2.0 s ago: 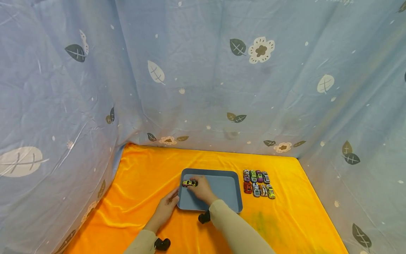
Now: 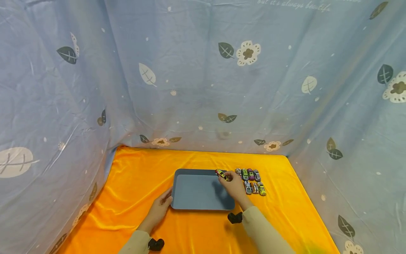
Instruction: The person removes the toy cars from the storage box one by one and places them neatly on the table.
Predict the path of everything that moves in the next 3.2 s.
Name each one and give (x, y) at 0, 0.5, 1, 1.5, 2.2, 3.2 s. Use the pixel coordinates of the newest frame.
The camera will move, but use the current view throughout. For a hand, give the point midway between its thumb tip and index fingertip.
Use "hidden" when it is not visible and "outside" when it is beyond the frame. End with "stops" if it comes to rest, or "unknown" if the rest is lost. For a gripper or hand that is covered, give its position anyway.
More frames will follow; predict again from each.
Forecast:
yellow and black toy car: (223, 175) (246, 188) (246, 195) (244, 197) stops
right hand: (222, 178) (244, 189) (247, 198) stops

